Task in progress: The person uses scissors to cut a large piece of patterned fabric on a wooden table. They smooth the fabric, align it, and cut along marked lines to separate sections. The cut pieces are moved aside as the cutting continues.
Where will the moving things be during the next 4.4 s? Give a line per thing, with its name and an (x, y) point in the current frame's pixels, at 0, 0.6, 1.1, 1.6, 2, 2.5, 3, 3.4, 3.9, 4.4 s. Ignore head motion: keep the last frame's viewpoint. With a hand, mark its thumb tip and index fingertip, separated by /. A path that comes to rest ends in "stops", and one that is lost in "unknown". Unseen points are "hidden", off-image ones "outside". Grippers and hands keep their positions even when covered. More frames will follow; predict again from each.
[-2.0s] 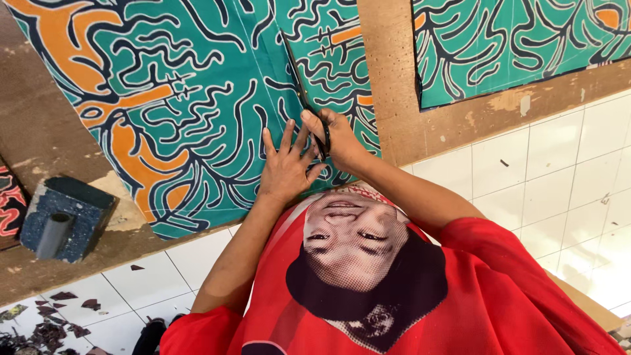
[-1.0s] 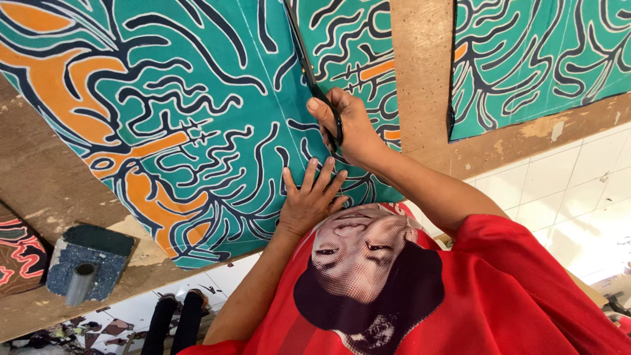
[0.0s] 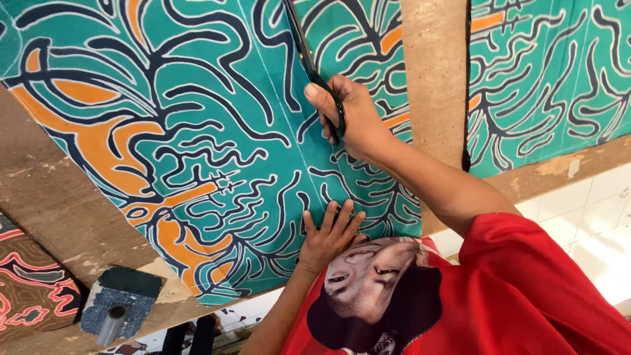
black tailor's scissors: (313, 73) (292, 18) outside outside outside outside outside outside outside (436, 100)
left hand: (365, 235)/(363, 210) (365, 236)/(364, 212) (357, 228)/(363, 213) stops
right hand: (309, 88)/(324, 106) (292, 30)/(303, 62) outside/(291, 16) outside outside outside outside outside outside (414, 119)/(444, 121)

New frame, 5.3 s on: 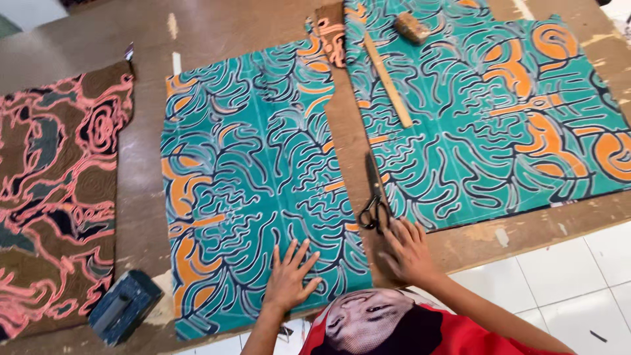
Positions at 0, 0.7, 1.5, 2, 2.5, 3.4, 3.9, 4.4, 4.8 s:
long teal patterned fabric strip: (314, 173) (314, 173) (314, 173) (317, 171) (318, 150) (304, 117) (322, 159) (76, 297) outside
left hand: (320, 281)/(318, 254) (321, 280)/(318, 255) (324, 276)/(320, 251) (333, 263)/(327, 247) (352, 259)/(347, 261) (328, 167)/(322, 146) (308, 165)/(305, 155) outside outside
right hand: (383, 254)/(386, 227) (404, 260)/(408, 240) (404, 257)/(408, 242) (404, 257)/(407, 243) (408, 257)/(410, 240) (406, 253)/(409, 239) (410, 247)/(413, 234) (402, 245)/(405, 236) (381, 245)/(395, 238)

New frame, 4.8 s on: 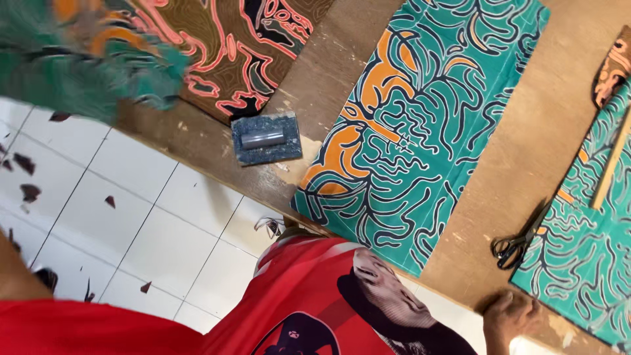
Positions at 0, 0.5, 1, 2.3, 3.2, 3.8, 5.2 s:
black tailor's scissors: (525, 237) (525, 237) (525, 237) (523, 233) (503, 220) (497, 220) (472, 272)
large teal patterned fabric panel: (429, 118) (429, 118) (429, 118) (429, 118) (429, 118) (429, 118) (426, 203)
long teal patterned fabric strip: (84, 59) (152, 79) (210, 96) hidden hidden hidden hidden
left hand: (143, 93)/(133, 87) (196, 74)/(187, 56) (287, 135)/(287, 113) (469, 146)/(465, 123) (522, 63)/(520, 37) (439, 260)/(435, 249) (436, 256)/(438, 257)
right hand: (510, 285)/(527, 290) (480, 278)/(494, 278) (407, 260)/(422, 249) (504, 250)/(520, 241) (487, 246)/(502, 237) (503, 248)/(511, 237) (497, 292)/(489, 282)

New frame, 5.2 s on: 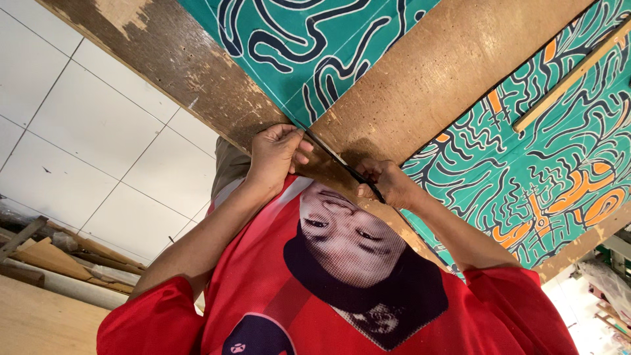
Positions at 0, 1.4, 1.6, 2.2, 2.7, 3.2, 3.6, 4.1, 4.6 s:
black tailor's scissors: (343, 165) (313, 141) (305, 135) (281, 113) (267, 98) (250, 88) (238, 80) (226, 56) (208, 32)
large teal patterned fabric panel: (311, 44) (297, 48) (300, 47) (294, 37) (291, 29) (288, 25) outside stops
left hand: (300, 130)/(304, 134) (298, 141)/(303, 149) (298, 142)/(301, 154) (295, 145)/(301, 152) (294, 147)/(300, 157) (278, 153)/(280, 160) (195, 49)/(169, 10) (191, 7)/outside (194, 14)/outside
right hand: (355, 193)/(358, 181) (323, 170)/(332, 170) (315, 164)/(325, 166) (287, 144)/(301, 147) (272, 127)/(289, 133) (250, 114)/(267, 124) (245, 112)/(263, 125) (227, 93)/(251, 105) (209, 72)/(234, 86)

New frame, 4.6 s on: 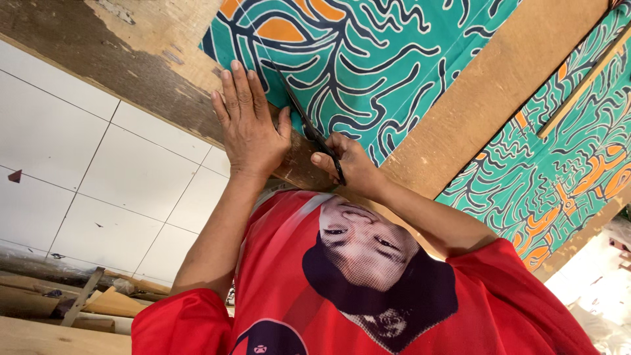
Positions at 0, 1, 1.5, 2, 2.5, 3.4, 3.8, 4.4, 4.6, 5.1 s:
black tailor's scissors: (309, 126) (290, 96) (282, 74) (280, 79) (457, 148) (459, 168) stops
large teal patterned fabric panel: (365, 61) (365, 61) (365, 61) (365, 61) (365, 61) outside outside outside outside outside
small teal fabric scrap: hidden (230, 56) (230, 56) (241, 58) (181, 143) hidden hidden hidden hidden hidden
left hand: (286, 108)/(248, 69) (287, 111)/(246, 75) (286, 108)/(246, 73) (286, 107)/(257, 76) (188, 172)/(184, 167) (282, 63)/(247, 54) outside unknown
right hand: (313, 156)/(325, 158) (297, 122)/(309, 130) (292, 101)/(306, 111) (295, 116)/(324, 109) (435, 158)/(443, 175) (405, 187)/(423, 169) (320, 155)/(325, 135) (413, 18)/outside (355, 30)/(407, 13) (397, 47)/(441, 25)

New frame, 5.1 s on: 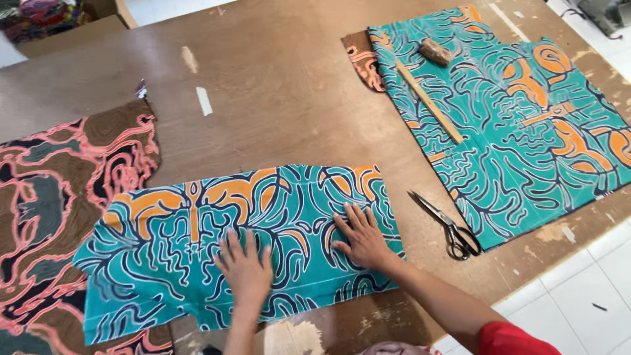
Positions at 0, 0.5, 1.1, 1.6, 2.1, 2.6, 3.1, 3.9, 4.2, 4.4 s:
black tailor's scissors: (446, 222) (446, 222) (447, 231) (488, 292) (484, 287) (483, 284) (481, 284) (470, 286) stops
large teal patterned fabric panel: (242, 247) (426, 280) stops
left hand: (266, 246)/(246, 228) (313, 267)/(298, 250) (401, 299)/(390, 279) (426, 313)/(419, 303) (434, 308)/(430, 299) (439, 303)/(436, 299) stops
right hand: (334, 244)/(335, 213) (422, 262)/(427, 246) (453, 257)/(453, 240) (509, 314)/(506, 308) (513, 299)/(498, 291) (515, 294)/(501, 284) (513, 296)/(505, 285) (502, 297)/(498, 287) (501, 299)/(500, 291) (501, 302)/(503, 298)

